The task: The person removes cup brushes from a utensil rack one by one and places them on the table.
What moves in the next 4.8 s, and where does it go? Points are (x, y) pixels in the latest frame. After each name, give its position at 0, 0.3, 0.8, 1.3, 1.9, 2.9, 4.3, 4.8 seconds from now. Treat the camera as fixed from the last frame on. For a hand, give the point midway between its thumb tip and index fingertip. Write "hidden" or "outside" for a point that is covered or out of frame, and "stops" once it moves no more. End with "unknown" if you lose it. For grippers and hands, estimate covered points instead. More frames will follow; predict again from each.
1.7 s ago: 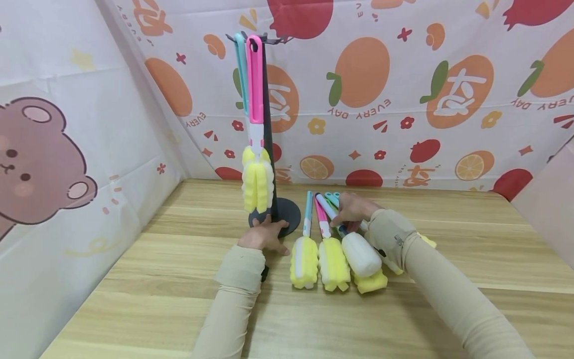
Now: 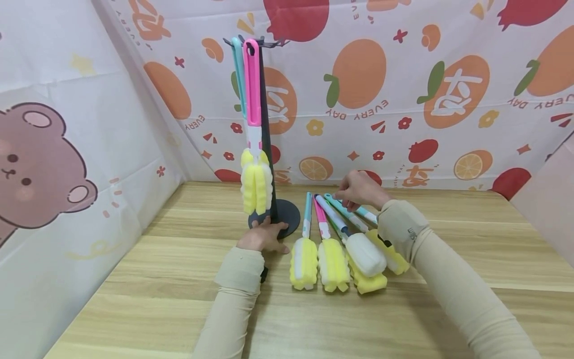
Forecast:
pink-handled yellow sponge brush: (255, 134) (255, 134) (255, 134) (255, 134) (255, 134) (255, 134) (270, 132) (278, 130)
right hand: (320, 201) (320, 201) (320, 197) (316, 182) (304, 162) (291, 146) (253, 135) (258, 133)

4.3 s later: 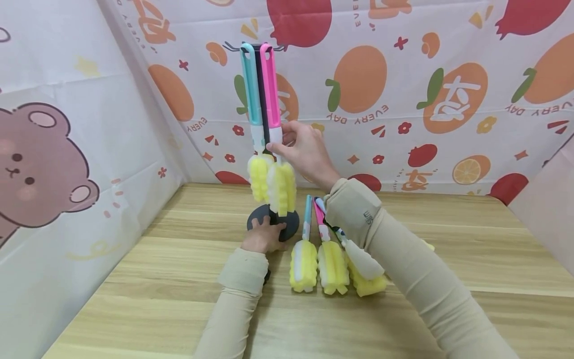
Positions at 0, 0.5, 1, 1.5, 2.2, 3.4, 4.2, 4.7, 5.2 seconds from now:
pink-handled yellow sponge brush: (275, 135) (282, 133) (286, 133) (288, 133) (292, 134) (295, 127) (303, 134) (316, 137) (323, 140)
right hand: (256, 137) (260, 135) (262, 134) (262, 135) (265, 137) (270, 132) (282, 138) (292, 141) (299, 141)

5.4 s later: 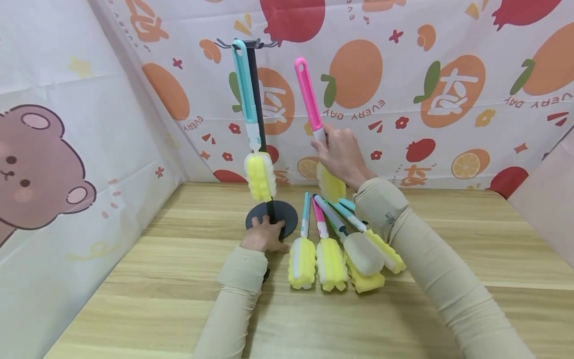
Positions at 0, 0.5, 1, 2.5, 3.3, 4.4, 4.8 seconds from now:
pink-handled yellow sponge brush: (320, 138) (330, 139) (339, 145) (362, 163) (369, 171) (381, 192) (381, 196)
right hand: (299, 138) (309, 140) (320, 146) (346, 164) (353, 175) (367, 194) (368, 198)

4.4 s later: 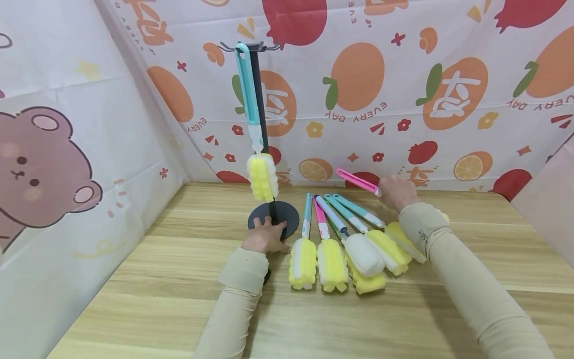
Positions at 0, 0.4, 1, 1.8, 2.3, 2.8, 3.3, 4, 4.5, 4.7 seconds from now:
pink-handled yellow sponge brush: (382, 193) (383, 198) (381, 202) (378, 212) stops
right hand: (369, 195) (370, 199) (370, 206) (366, 213) (368, 212) (360, 194) (342, 179) (308, 164) (297, 155) (291, 152)

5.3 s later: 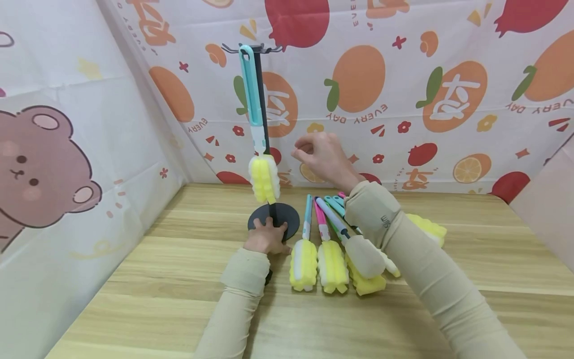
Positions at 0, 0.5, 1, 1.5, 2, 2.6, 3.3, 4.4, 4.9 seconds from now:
teal-handled yellow sponge brush: (257, 133) (257, 133) (257, 133) (257, 133) (263, 135) (263, 133) (287, 145) (319, 148) (333, 149)
right hand: (277, 150) (260, 147) (250, 139) (238, 140) (241, 142) (242, 141) (266, 153) (300, 154) (315, 157)

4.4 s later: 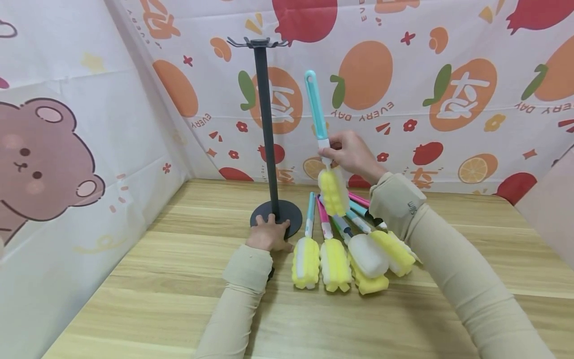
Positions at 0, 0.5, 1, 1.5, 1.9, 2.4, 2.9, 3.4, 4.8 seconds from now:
teal-handled yellow sponge brush: (324, 146) (338, 147) (348, 150) (350, 157) (353, 164) (356, 176) (357, 184) (363, 192) (371, 207)
right hand: (304, 152) (319, 154) (330, 157) (332, 164) (335, 172) (338, 183) (342, 189) (348, 195) (356, 208)

